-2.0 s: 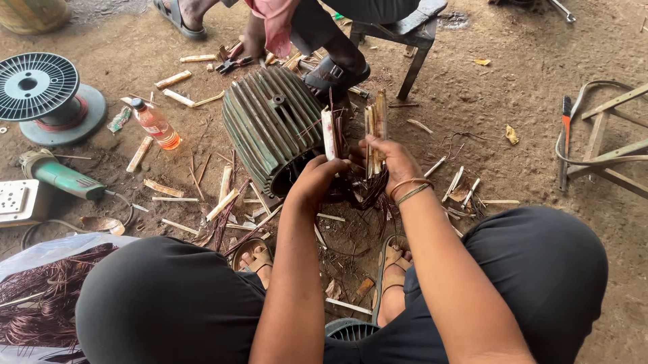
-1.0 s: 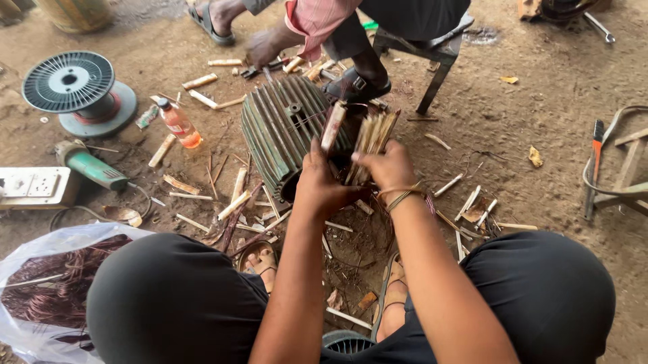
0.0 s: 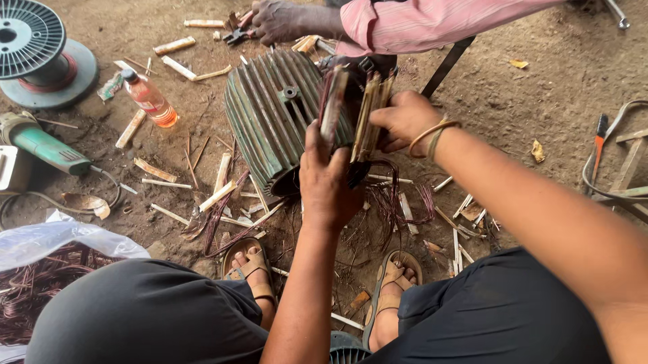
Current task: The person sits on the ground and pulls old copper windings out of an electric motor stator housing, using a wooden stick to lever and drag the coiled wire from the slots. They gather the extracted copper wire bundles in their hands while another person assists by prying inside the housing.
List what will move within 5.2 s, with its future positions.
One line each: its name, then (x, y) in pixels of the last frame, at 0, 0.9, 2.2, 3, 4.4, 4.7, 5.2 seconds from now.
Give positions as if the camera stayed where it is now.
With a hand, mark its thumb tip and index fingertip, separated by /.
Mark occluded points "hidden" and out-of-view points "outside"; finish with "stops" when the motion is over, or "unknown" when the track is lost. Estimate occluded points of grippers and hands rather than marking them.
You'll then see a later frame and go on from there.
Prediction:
copper wire bundle with insulation strips: (352, 126) (370, 149) (391, 187) (406, 218) (426, 205) (451, 208) (408, 164)
left hand: (360, 178)/(347, 149) (379, 193)/(359, 176) (369, 235)/(367, 201) (380, 254)/(388, 219) (409, 248)/(402, 208) (416, 259)/(410, 213) (386, 217)/(374, 187)
right hand: (375, 116)/(378, 117) (459, 110)/(460, 129) (437, 202)/(421, 190) (450, 238)/(445, 230) (463, 228)/(475, 218) (496, 192)/(507, 184) (550, 166)/(551, 161)

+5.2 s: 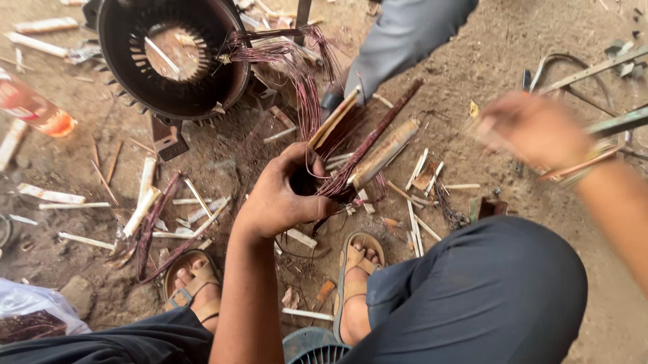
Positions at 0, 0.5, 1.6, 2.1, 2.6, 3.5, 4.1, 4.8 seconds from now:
copper wire bundle with insulation strips: (349, 147) (382, 131) (387, 124) (379, 119) (356, 108) (371, 133) (387, 140) (348, 117)
tan insulation paper strip: (385, 154) (418, 117) (445, 95) (439, 96) (388, 103) hidden hidden hidden
left hand: (334, 209)/(318, 176) (371, 202)/(352, 155) (402, 191)/(383, 152) (377, 170)/(379, 144) (362, 165)/(353, 123) (355, 203)/(358, 178) (371, 209)/(374, 190) (344, 184)/(344, 163)
right hand: (489, 127)/(489, 122) (398, 121)/(397, 121) (430, 113)/(417, 86) (431, 114)/(412, 87) (399, 129)/(402, 117) (409, 161)/(395, 152) (430, 164)/(412, 154) (474, 158)/(444, 136)

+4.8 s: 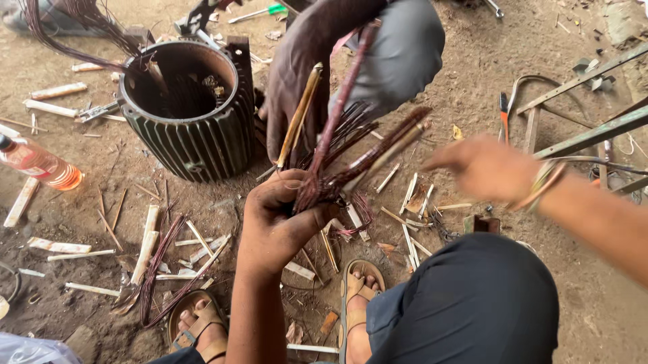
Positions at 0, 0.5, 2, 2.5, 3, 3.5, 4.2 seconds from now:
copper wire bundle with insulation strips: (329, 157) (338, 142) (287, 136) (265, 145) (286, 140) (314, 147) (338, 156)
tan insulation paper strip: hidden (376, 108) (467, 89) (334, 204) (289, 294) hidden hidden
left hand: (331, 216)/(329, 198) (363, 218)/(348, 185) (312, 190)/(302, 194) (283, 183)/(284, 183) (311, 200)/(302, 194) (324, 218)/(322, 195) (335, 230)/(329, 208)
right hand: (454, 181)/(424, 162) (363, 161)/(348, 142) (460, 78)/(443, 89) (357, 212)/(363, 207) (351, 173)/(350, 169) (358, 193)/(370, 183) (390, 212)/(376, 192)

